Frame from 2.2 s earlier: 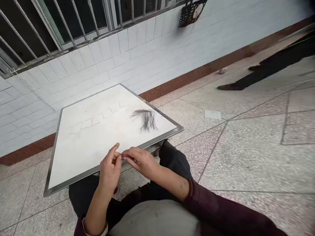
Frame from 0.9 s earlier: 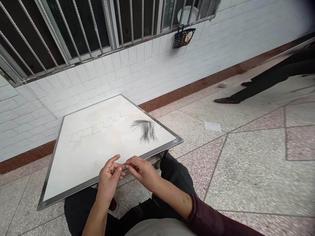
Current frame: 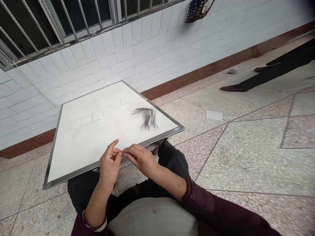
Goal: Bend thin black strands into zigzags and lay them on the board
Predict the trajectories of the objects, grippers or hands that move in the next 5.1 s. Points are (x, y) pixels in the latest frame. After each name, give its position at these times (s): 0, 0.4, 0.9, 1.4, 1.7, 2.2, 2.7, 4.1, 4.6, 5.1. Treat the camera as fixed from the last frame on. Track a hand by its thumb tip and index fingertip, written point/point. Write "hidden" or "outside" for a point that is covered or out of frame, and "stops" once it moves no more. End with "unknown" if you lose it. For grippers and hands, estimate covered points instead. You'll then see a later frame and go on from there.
thin black strand: (122, 151) (122, 152) (121, 152) (121, 152) (122, 152) (122, 152) (123, 150) (113, 156) (113, 156) (117, 149)
left hand: (121, 152)/(117, 140) (119, 153)/(119, 141) (118, 153)/(119, 140) (118, 153)/(120, 141) (117, 153)/(118, 140) (118, 152)/(119, 140) (120, 153)/(122, 141) (108, 146)/(102, 140) (109, 146)/(104, 140) (97, 145)/(97, 137)
right hand: (126, 154)/(124, 153) (126, 154)/(123, 154) (127, 155)/(123, 157) (126, 155)/(123, 154) (126, 154)/(124, 155) (126, 152)/(124, 154) (127, 150)/(125, 153) (121, 161)/(118, 158) (121, 162)/(118, 162) (124, 155)/(122, 154)

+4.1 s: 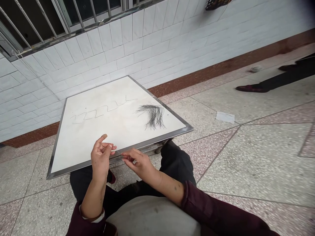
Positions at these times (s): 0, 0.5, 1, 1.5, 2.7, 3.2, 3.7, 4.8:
thin black strand: (116, 152) (117, 153) (120, 145) (116, 145) (115, 147) (120, 150) (121, 150) (120, 147)
left hand: (112, 142)/(106, 135) (112, 143)/(107, 136) (100, 140)/(100, 133) (122, 150)/(118, 142) (120, 151)/(117, 144) (123, 153)/(120, 146) (124, 153)/(122, 146) (129, 155)/(124, 146)
right hand: (124, 158)/(121, 155) (124, 159)/(121, 159) (128, 153)/(126, 152) (126, 155)/(122, 152) (124, 163)/(120, 162) (128, 164)/(123, 165) (129, 161)/(124, 163) (128, 152)/(130, 147)

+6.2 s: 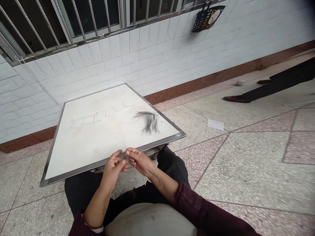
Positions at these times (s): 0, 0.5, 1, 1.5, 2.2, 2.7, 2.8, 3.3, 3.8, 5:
thin black strand: (124, 146) (122, 152) (121, 152) (118, 160) (117, 159) (116, 161) (116, 161) (112, 161) (100, 151) (77, 138)
left hand: (126, 158)/(122, 150) (112, 152)/(110, 145) (110, 154)/(111, 145) (116, 156)/(114, 149) (114, 157)/(114, 147) (111, 153)/(108, 146) (111, 154)/(108, 146) (108, 149)/(108, 142) (95, 144)/(97, 138) (78, 143)/(75, 135)
right hand: (127, 151)/(127, 153) (126, 154)/(127, 156) (126, 155)/(126, 156) (123, 165)/(121, 163) (120, 166)/(119, 163) (123, 161)/(121, 163) (122, 161)/(121, 164) (125, 156)/(126, 154) (126, 153)/(124, 153) (124, 146)/(124, 146)

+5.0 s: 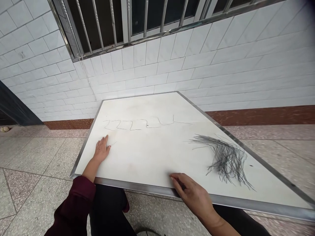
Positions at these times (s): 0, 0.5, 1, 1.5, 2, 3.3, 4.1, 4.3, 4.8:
thin black strand: (109, 140) (110, 139) (107, 137) (108, 138) (112, 145) (110, 156) (103, 153) (105, 155) (105, 144)
left hand: (109, 146)/(107, 136) (107, 144)/(105, 134) (95, 140)/(92, 133) (106, 145)/(106, 136) (109, 151)/(110, 141) (112, 159)/(107, 152) (104, 158)/(98, 150) (106, 158)/(100, 149) (104, 145)/(101, 137)
right hand: (174, 178)/(171, 177) (173, 179)/(171, 177) (173, 179)/(171, 177) (173, 179)/(171, 177) (117, 151)/(114, 148) (118, 163)/(116, 163) (111, 163)/(108, 161) (110, 161)/(108, 163) (115, 149)/(112, 147)

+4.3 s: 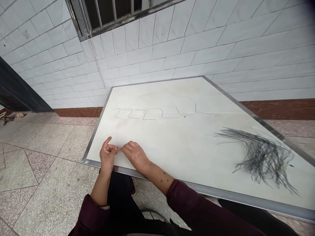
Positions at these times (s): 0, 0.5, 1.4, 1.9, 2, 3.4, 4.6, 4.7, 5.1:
thin black strand: (117, 144) (116, 133) (117, 128) (117, 127) (117, 127) (120, 125) stops
thin black strand: hidden hidden hidden hidden hidden hidden (196, 160) (193, 162) (190, 168)
left hand: (118, 147)/(112, 137) (115, 134)/(112, 126) (116, 129)/(114, 123) (115, 128)/(113, 123) (114, 129)/(113, 124) (131, 162)/(130, 156) (182, 153)/(175, 143) (185, 160)/(178, 150) (176, 165)/(171, 156)
right hand: (122, 150)/(120, 151) (127, 138)/(124, 136) (132, 135)/(128, 135) (132, 135)/(129, 134) (132, 134)/(129, 134) (251, 147)/(252, 154) (222, 193)/(209, 190) (217, 195)/(205, 192) (214, 199)/(201, 193)

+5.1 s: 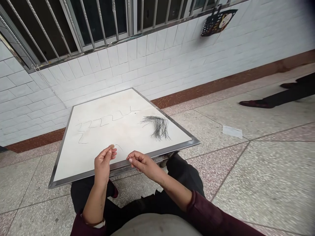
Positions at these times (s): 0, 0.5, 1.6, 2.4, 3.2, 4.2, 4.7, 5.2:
thin black strand: (120, 147) (119, 151) (122, 156) (125, 153) (121, 160) (108, 158) (106, 156) (117, 165)
left hand: (111, 149)/(112, 146) (109, 150)/(108, 144) (119, 160)/(121, 148) (100, 158)/(98, 146) (116, 161)/(116, 149) (116, 158)/(111, 150) (116, 158)/(111, 150) (117, 159)/(114, 151)
right hand: (128, 158)/(128, 160) (127, 163)/(127, 166) (128, 157)/(121, 156) (134, 151)/(129, 152) (127, 159)/(123, 158) (122, 172)/(122, 167) (122, 171)/(120, 167) (122, 171)/(122, 170)

